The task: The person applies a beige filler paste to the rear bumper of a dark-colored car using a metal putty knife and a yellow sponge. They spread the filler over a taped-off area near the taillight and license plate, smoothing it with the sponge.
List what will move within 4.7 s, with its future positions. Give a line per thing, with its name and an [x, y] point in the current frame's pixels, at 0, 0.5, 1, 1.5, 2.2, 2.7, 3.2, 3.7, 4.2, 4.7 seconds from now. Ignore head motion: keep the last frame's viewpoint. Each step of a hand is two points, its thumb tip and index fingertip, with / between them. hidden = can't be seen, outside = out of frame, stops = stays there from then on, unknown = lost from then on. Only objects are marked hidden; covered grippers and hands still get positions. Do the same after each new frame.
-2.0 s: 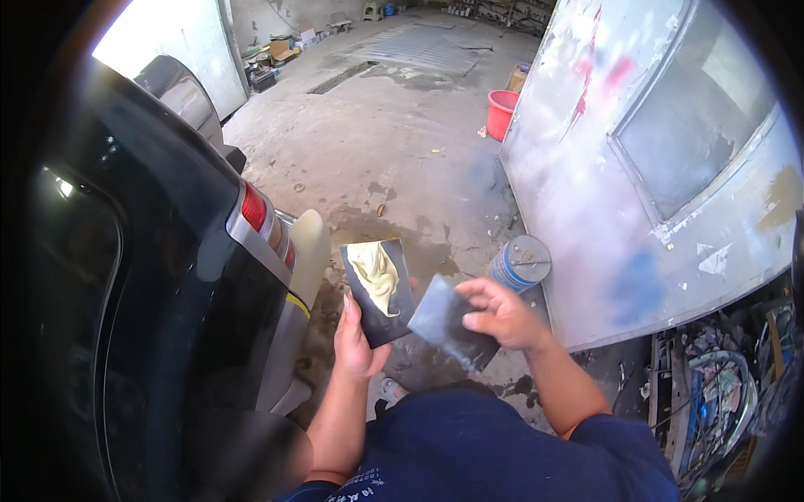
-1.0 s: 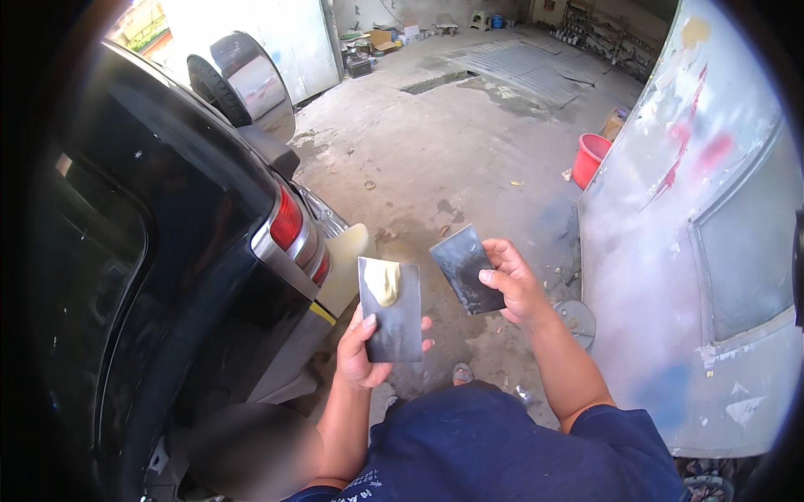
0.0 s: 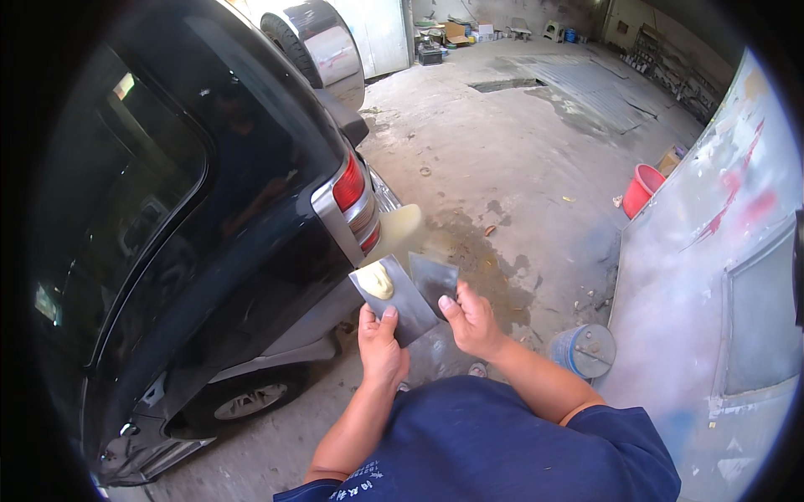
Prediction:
metal putty knife with beige filler: [394, 300] [375, 290] [400, 292] [385, 281] [389, 320] [383, 296] [436, 322] [405, 318] [408, 325] [413, 325]
bare metal putty knife: [435, 284] [447, 299] [459, 315] [436, 310] [394, 288] [453, 264] [410, 285] [381, 281] [388, 290] [398, 287]
left hand: [392, 306]/[386, 292] [374, 300]/[369, 284] [394, 302]/[396, 276] [374, 302]/[384, 274] [346, 311]/[401, 301] [373, 307]/[387, 280] [426, 333]/[435, 317] [401, 330]/[405, 312] [405, 336]/[409, 319] [409, 336]/[414, 319]
right hand: [443, 302]/[444, 287] [435, 323]/[421, 300] [449, 289]/[441, 291] [440, 304]/[438, 289] [443, 300]/[405, 300] [466, 267]/[459, 239] [441, 285]/[428, 279] [536, 392]/[536, 395] [519, 450]/[516, 452] [500, 438]/[497, 437]

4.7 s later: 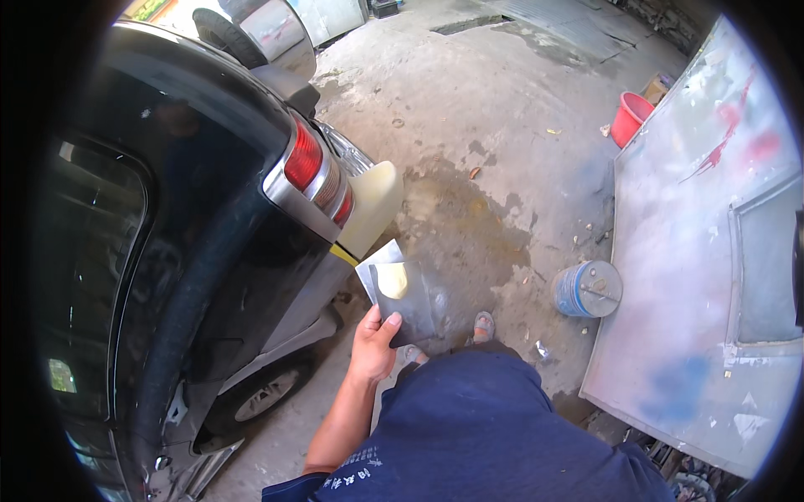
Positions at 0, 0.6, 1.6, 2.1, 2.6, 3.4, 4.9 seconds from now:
metal putty knife with beige filler: [402, 302] [383, 302] [349, 314] [342, 307] [406, 318] stops
bare metal putty knife: [378, 264] [359, 262] [319, 286] [318, 286] [389, 304] [399, 298] [395, 300]
yellow sponge spreader: hidden [546, 291] [359, 320] [414, 248] [400, 216] [353, 244] [362, 249]
left hand: [399, 316]/[402, 295] [378, 315]/[380, 293] [355, 341]/[351, 311] [341, 329]/[340, 304] [406, 333]/[404, 316] [412, 322]/[410, 310] [407, 325]/[405, 313]
right hand: [514, 397]/[512, 396] [551, 306]/[556, 278] [377, 329]/[353, 326] [421, 252]/[412, 237] [414, 216]/[397, 210] [365, 242]/[353, 241] [369, 258]/[359, 253]

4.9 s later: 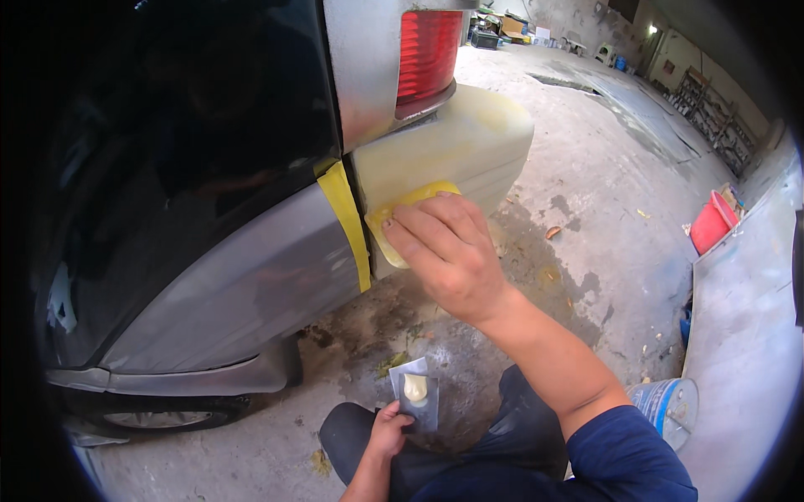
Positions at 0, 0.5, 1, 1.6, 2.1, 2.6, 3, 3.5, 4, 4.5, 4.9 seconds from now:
yellow sponge spreader: [408, 218] [409, 187] [411, 177] [410, 217] [403, 202] [401, 192] [382, 184] [410, 222] [410, 202] [408, 223] [451, 195]
right hand: [415, 252]/[398, 225] [414, 229]/[393, 198] [412, 221]/[392, 190] [413, 259]/[389, 233] [400, 247]/[380, 219] [431, 207]/[398, 184] [414, 195]/[380, 177] [415, 253]/[398, 234] [432, 212]/[410, 189] [413, 259]/[394, 235] [467, 211]/[452, 193]

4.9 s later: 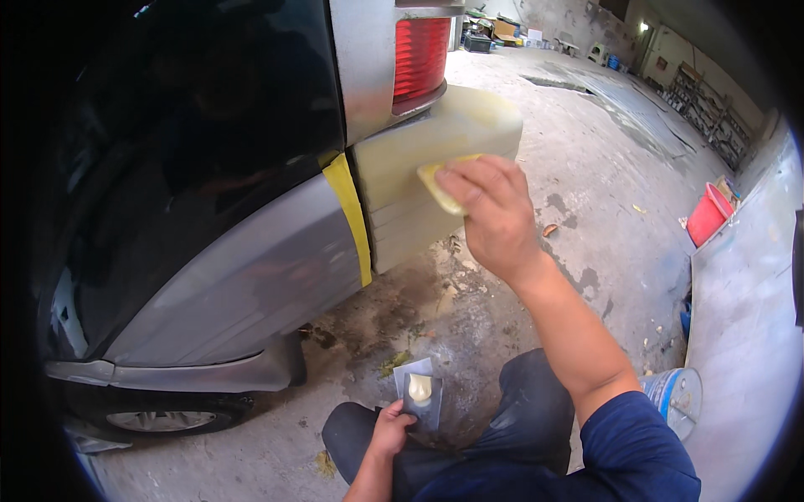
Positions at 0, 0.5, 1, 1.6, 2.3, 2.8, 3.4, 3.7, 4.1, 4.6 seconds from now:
yellow sponge spreader: [446, 183] [442, 193] [434, 185] [414, 149] [402, 176] [408, 142] [455, 135] [406, 186] [437, 204] [438, 179]
right hand: [462, 198]/[446, 181] [447, 218]/[433, 202] [437, 210]/[422, 196] [439, 156]/[414, 139] [425, 183]/[402, 168] [436, 164]/[413, 138] [478, 161]/[457, 134] [429, 201]/[414, 179] [436, 233]/[422, 217] [436, 225]/[423, 218]

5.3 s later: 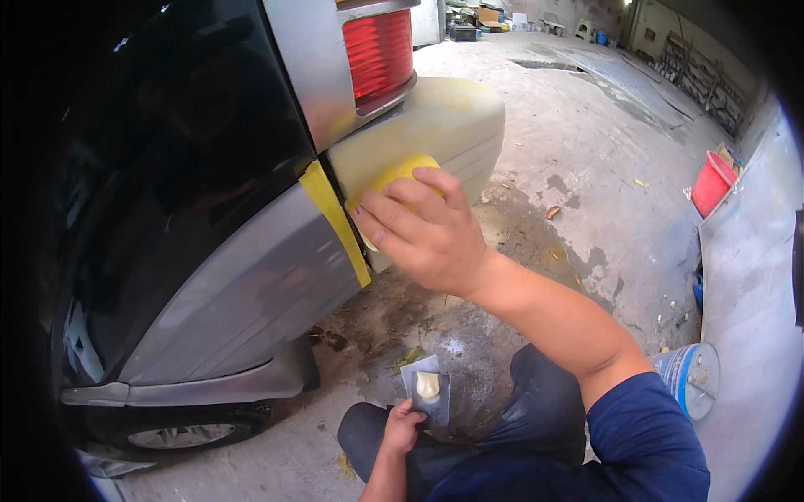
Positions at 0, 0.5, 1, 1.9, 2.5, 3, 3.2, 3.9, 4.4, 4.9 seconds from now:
metal putty knife with beige filler: [431, 398] [408, 359] [407, 328] [272, 300] [261, 307] [255, 304] [251, 307] [251, 306] [248, 306] [244, 304]
bare metal putty knife: [416, 369] [377, 317] [367, 291] [235, 276] [225, 281] [218, 278] [213, 279] [214, 277] [209, 276] [201, 273]
yellow sponge spreader: [389, 193] [464, 285] [460, 318] [420, 108] [425, 161] [448, 176] [459, 158] [454, 183] [521, 126] [462, 155]
left hand: [424, 416]/[428, 396] [410, 384]/[407, 351] [401, 366]/[402, 331] [270, 335]/[262, 300] [267, 343]/[256, 301] [262, 339]/[249, 301] [258, 339]/[246, 300] [258, 339]/[245, 298] [255, 337]/[243, 297] [251, 334]/[237, 292]
right hand: [386, 236]/[369, 216] [480, 298]/[462, 290] [472, 344]/[450, 341] [447, 111]/[415, 107] [447, 172]/[425, 155] [452, 202]/[439, 185] [472, 180]/[456, 163] [462, 199]/[447, 182] [521, 120]/[518, 108] [464, 163]/[458, 144]

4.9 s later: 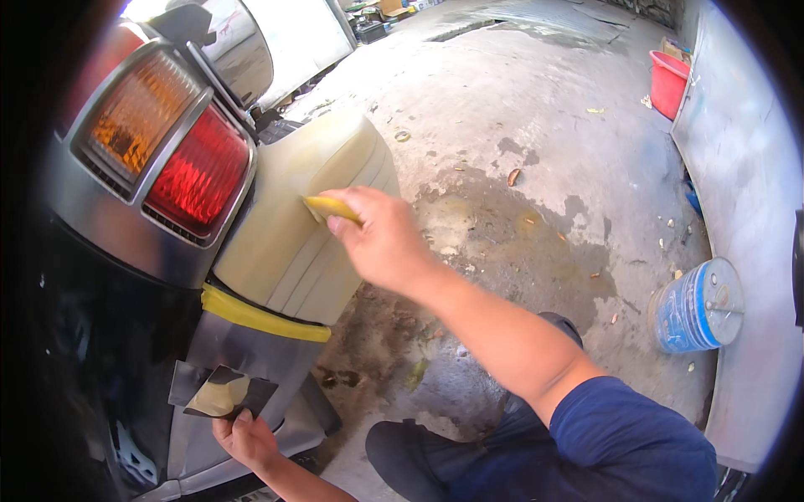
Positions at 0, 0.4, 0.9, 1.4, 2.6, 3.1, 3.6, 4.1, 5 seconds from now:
metal putty knife with beige filler: [230, 395] [227, 403] [350, 429] [434, 485] outside outside outside [376, 460] [410, 295]
bare metal putty knife: [190, 384] [184, 392] [314, 400] [386, 450] outside outside outside [332, 405] [337, 278]
yellow sponge spreader: [332, 210] [397, 123] [380, 123] [370, 121] [342, 187] [307, 247] [387, 137] [392, 214] [530, 301]
left hand: [243, 417]/[222, 388] [240, 422]/[216, 395] [360, 454]/[344, 415] outside/[419, 472] outside unknown
right hand: [334, 217]/[324, 200] [393, 118]/[384, 110] [378, 126]/[366, 119] [374, 124]/[359, 122] [353, 207]/[345, 175] [331, 263]/[315, 228] [391, 143]/[383, 130] [390, 224]/[382, 207] [543, 307]/[513, 292]

